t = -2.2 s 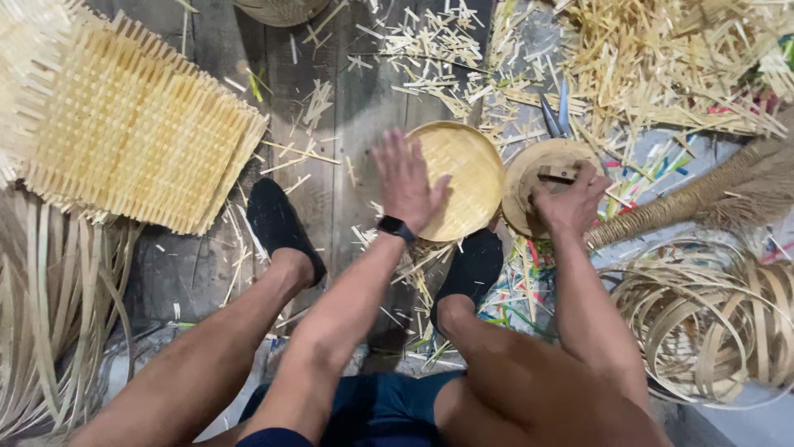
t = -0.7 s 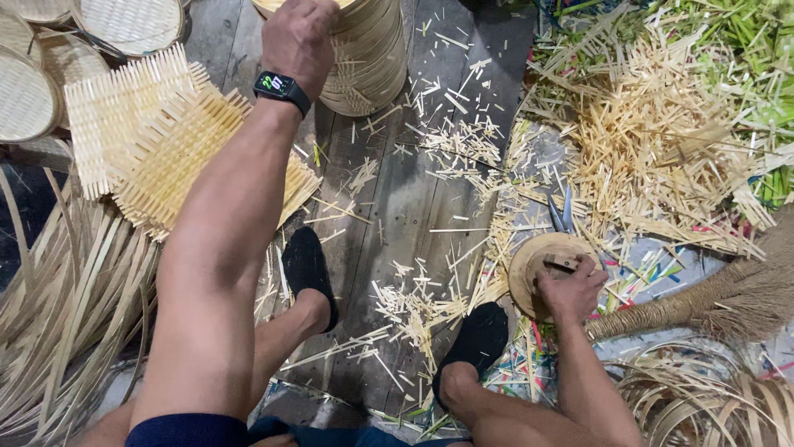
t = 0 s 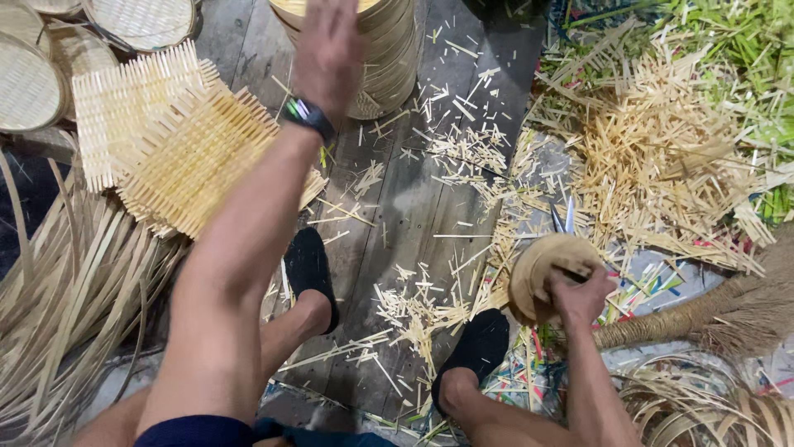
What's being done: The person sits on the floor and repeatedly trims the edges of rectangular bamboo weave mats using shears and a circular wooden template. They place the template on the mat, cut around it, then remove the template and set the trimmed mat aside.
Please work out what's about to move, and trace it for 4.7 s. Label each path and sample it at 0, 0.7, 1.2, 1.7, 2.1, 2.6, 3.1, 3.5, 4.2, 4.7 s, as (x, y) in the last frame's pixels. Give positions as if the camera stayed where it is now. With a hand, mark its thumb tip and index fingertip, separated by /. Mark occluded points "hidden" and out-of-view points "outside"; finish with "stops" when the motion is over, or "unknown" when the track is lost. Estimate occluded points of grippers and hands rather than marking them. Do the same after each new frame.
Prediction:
round wooden template with handle: (557, 278) (445, 245) (443, 240) (443, 240) (443, 240) (443, 240) (443, 240) hidden hidden hidden
woven bamboo mat: (208, 159) (208, 159) (208, 159) (216, 174) (217, 176) (217, 179) (230, 166) (445, 234) (454, 239) (448, 240)
left hand: (358, 53)/(365, 9) (382, 217)/(369, 196) (259, 214)/(245, 184) (263, 225)/(250, 198) (257, 234)/(240, 204) (206, 225)/(192, 222) (181, 200)/(174, 200) (396, 235)/(387, 220) (401, 243)/(395, 231) (376, 227)/(342, 202)
right hand: (550, 273)/(586, 260) (486, 259)/(482, 255) (489, 277)/(479, 286) (489, 275)/(481, 282) (490, 277)/(482, 282) (489, 277)/(482, 281) (487, 277)/(481, 278) (499, 259)/(500, 256) (501, 261)/(507, 250) outside

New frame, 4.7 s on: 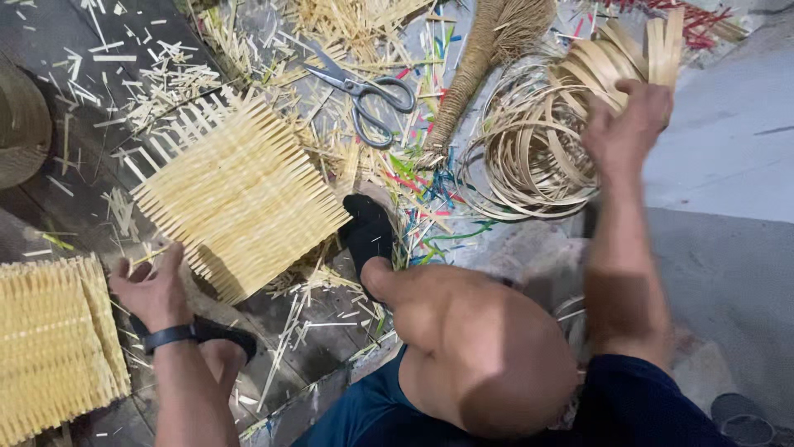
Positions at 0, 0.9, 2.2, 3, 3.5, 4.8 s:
woven bamboo mat: (238, 196) (238, 196) (238, 196) (243, 197) (246, 193) (252, 179)
thin bamboo hoop: hidden (229, 231) (218, 202) (244, 198) (249, 196) (254, 184)
left hand: (178, 248)/(123, 258) (11, 214)/(143, 189) (134, 230)/(142, 232) (204, 233)/(193, 237) (208, 236)/(196, 231) (199, 151)/(197, 144)
right hand: (597, 104)/(618, 92) (393, 227)/(389, 227) (273, 158)/(279, 152) (279, 159)/(282, 151) (292, 158)/(294, 149) (270, 264)/(238, 234)

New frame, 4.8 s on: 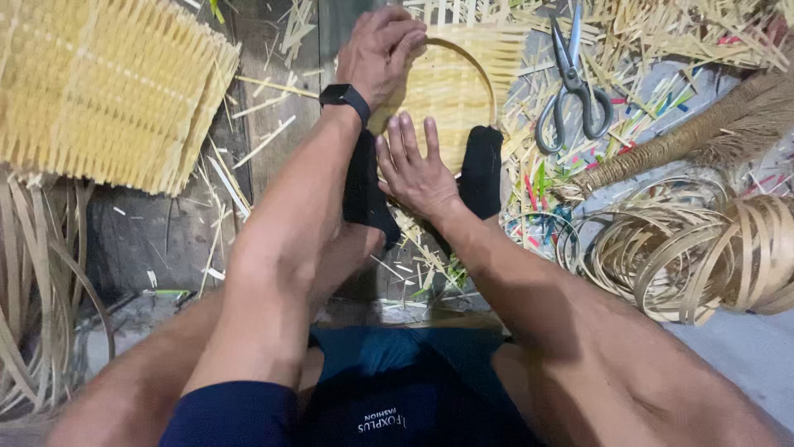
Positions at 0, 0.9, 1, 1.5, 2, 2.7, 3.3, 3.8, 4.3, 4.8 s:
round wooden template with handle: hidden hidden hidden hidden hidden (411, 100) (412, 96) (407, 97) (420, 110) (438, 97)
woven bamboo mat: (437, 99) (417, 112) (416, 112) (416, 120) (419, 122) (413, 29) (419, 24) (420, 23) (437, 43) (460, 31)
thin bamboo hoop: (434, 106) (417, 112) (416, 113) (416, 120) (418, 122) hidden hidden hidden hidden hidden
metal shears: (571, 83) (571, 83) (571, 83) (571, 83) (571, 83) (576, 85) (568, 122) (494, 123) (505, 134) (524, 104)
left hand: (420, 37)/(418, 28) (414, 29)/(409, 40) (413, 31)/(401, 50) (377, 23)/(368, 68) (392, 43)/(395, 58) (410, 167)/(402, 126) (442, 126)/(407, 48) (440, 131)/(405, 50) (445, 154)/(426, 80) (446, 145)/(466, 60)
right hand: (381, 185)/(380, 140) (460, 10)/(455, 18) (461, 20)/(457, 34) (456, 39)/(454, 62) (490, 26)/(487, 43) (558, 139)/(588, 120) (537, 157)/(544, 148) (477, 152)/(480, 169) (504, 164)/(525, 156) (517, 131)/(538, 113)

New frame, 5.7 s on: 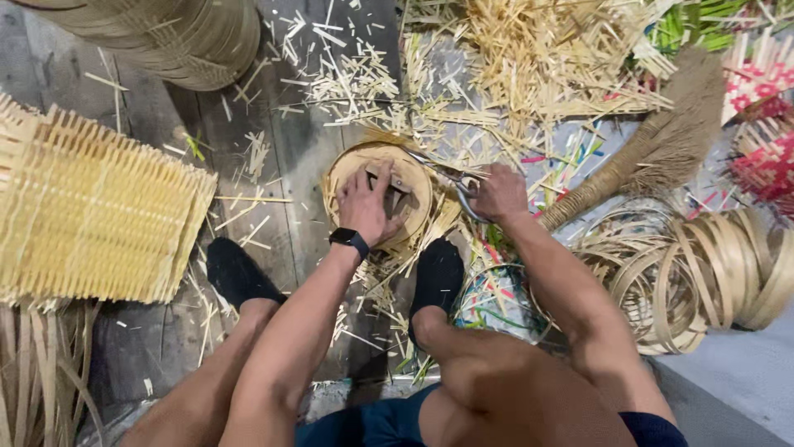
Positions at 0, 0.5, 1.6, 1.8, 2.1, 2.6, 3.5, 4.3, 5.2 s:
round wooden template with handle: (380, 194) (378, 198) (380, 205) (379, 205) (373, 212) (365, 207) (365, 209) (361, 212) (355, 189)
woven bamboo mat: (378, 140) (390, 144) (365, 159) (364, 159) (362, 163) (353, 161) (363, 162) hidden hidden
metal shears: (457, 180) (448, 173) (436, 171) (446, 176) (440, 177) (442, 176) (436, 176) (438, 181) (512, 246)
left hand: (401, 221)/(388, 159) (388, 230)/(399, 171) (399, 228)/(367, 168) (397, 232)/(364, 170) (387, 237)/(382, 176) (390, 231)/(359, 173) (394, 239)/(374, 183) (384, 251)/(391, 204) (391, 190)/(340, 157)
right hand: (464, 194)/(480, 178) (470, 179)/(476, 171) (462, 192)/(476, 173) (461, 186)/(473, 171) (462, 186)/(471, 171) (457, 184)/(467, 170) (453, 186)/(465, 173) (458, 191)/(468, 181) (519, 260)/(527, 257)

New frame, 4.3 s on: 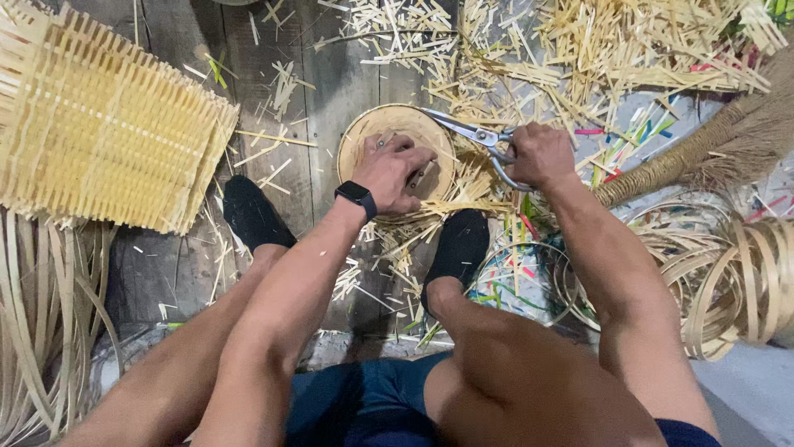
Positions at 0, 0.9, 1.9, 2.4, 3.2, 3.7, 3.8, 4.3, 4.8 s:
round wooden template with handle: (397, 160) (393, 134) (412, 175) (412, 180) (405, 153) (400, 138) (419, 142) (432, 166) (443, 192)
woven bamboo mat: hidden hidden hidden hidden hidden hidden hidden (428, 146) (385, 149)
thin bamboo hoop: hidden hidden (413, 174) (412, 180) (405, 153) (396, 138) (415, 130) (428, 153) (385, 149)
metal shears: (484, 138) (551, 220) (548, 109) stops
left hand: (415, 205)/(431, 157) (432, 140)/(383, 94) (405, 126)/(396, 113) (376, 130)/(367, 120) (371, 192)/(380, 187) (363, 178)/(366, 167) (374, 186)/(372, 162) (405, 173)/(404, 149) (336, 136)/(344, 129)
right hand: (505, 152)/(518, 142) (554, 237)/(564, 234) (454, 146)/(457, 147) (458, 167)/(463, 164) (457, 189)/(453, 194) (450, 174)/(452, 165) (453, 180)/(451, 144) (435, 184)/(434, 167) (479, 200)/(455, 183)

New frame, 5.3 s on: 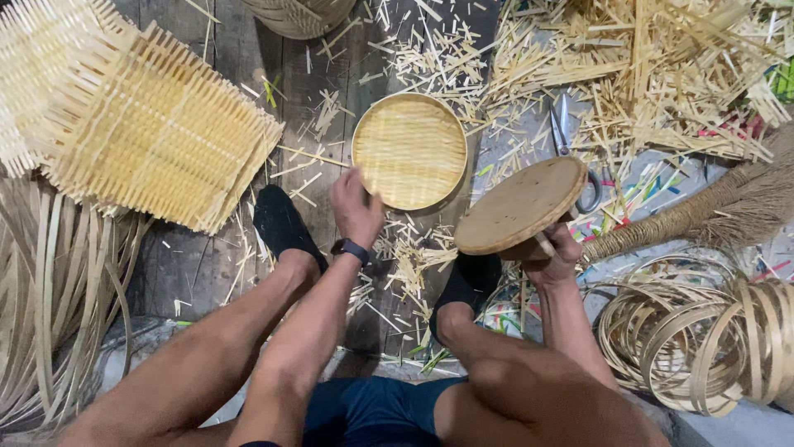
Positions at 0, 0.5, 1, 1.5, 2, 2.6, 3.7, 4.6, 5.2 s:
round wooden template with handle: (521, 207) (519, 212) (516, 210) (510, 210) (464, 196) (420, 166) hidden hidden hidden
woven bamboo mat: (409, 151) (433, 108) (362, 23) outside hidden hidden hidden hidden hidden
thin bamboo hoop: (409, 151) (433, 108) hidden hidden hidden hidden hidden hidden hidden
woven bamboo mat: (167, 130) (167, 130) (167, 130) (167, 130) (167, 130) (167, 130) (425, 170) (424, 166) (415, 169)
left hand: (376, 197)/(370, 177) (375, 161)/(398, 152) unknown
right hand: (552, 224)/(532, 202) (550, 230)/(538, 206) (546, 225)/(531, 207) (541, 224)/(523, 211) (514, 192)/(482, 180) (480, 194)/(461, 203) (477, 183)/(474, 174) (481, 182)/(493, 172) (780, 350)/outside

